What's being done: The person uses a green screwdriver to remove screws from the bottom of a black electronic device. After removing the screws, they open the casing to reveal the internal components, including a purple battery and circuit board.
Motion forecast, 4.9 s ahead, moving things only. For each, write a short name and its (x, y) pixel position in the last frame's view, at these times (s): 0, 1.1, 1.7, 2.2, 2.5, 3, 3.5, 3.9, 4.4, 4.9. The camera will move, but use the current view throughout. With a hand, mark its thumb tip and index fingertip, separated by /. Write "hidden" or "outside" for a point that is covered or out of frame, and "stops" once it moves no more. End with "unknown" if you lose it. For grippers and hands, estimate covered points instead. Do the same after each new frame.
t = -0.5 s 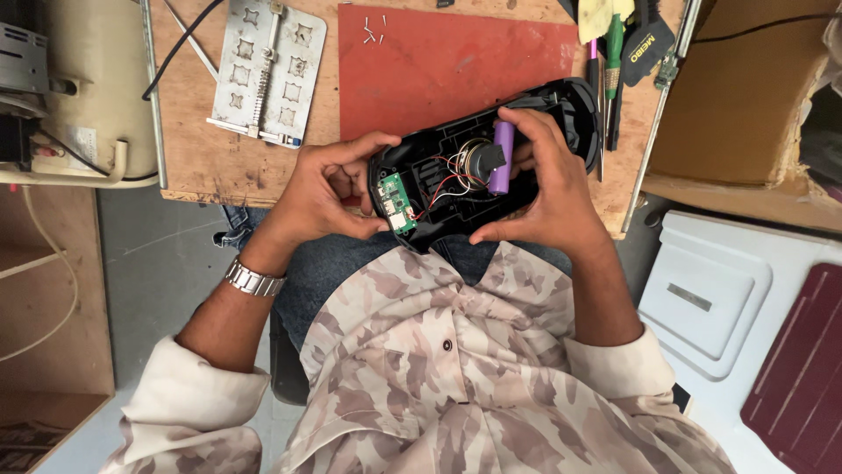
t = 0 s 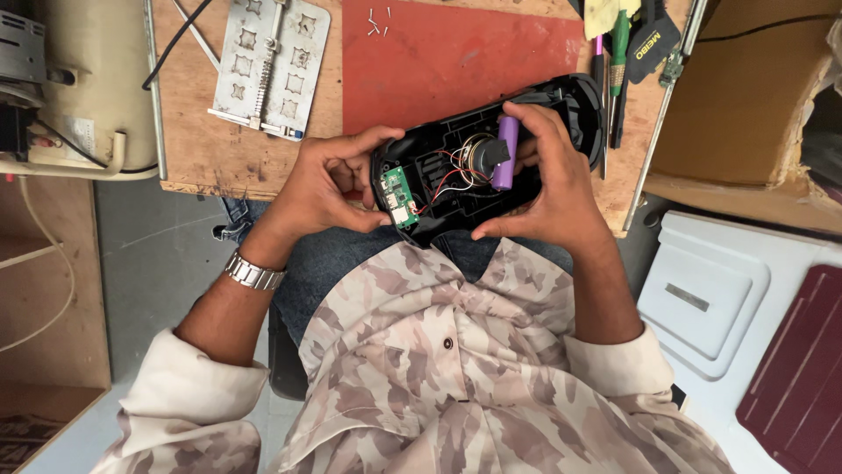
black open device casing with purple battery and circuit board: (484, 158) (484, 159) (484, 157) (483, 155) (476, 166) (490, 134) (497, 132) (496, 120) (490, 123) (486, 125)
left hand: (387, 222)/(401, 132) (387, 219)/(400, 131) (387, 219)/(398, 130) (384, 217)/(394, 130) (383, 220)/(394, 133) (394, 187)/(406, 95) (395, 184)/(406, 89) (390, 181)/(399, 84) stops
right hand: (475, 242)/(512, 107) (474, 239)/(511, 107) (473, 237)/(511, 106) (473, 232)/(511, 101) (470, 235)/(503, 107) (475, 207)/(516, 62) (485, 206)/(533, 58) (485, 207)/(529, 59) (477, 202)/(519, 59) (481, 191)/(513, 62)

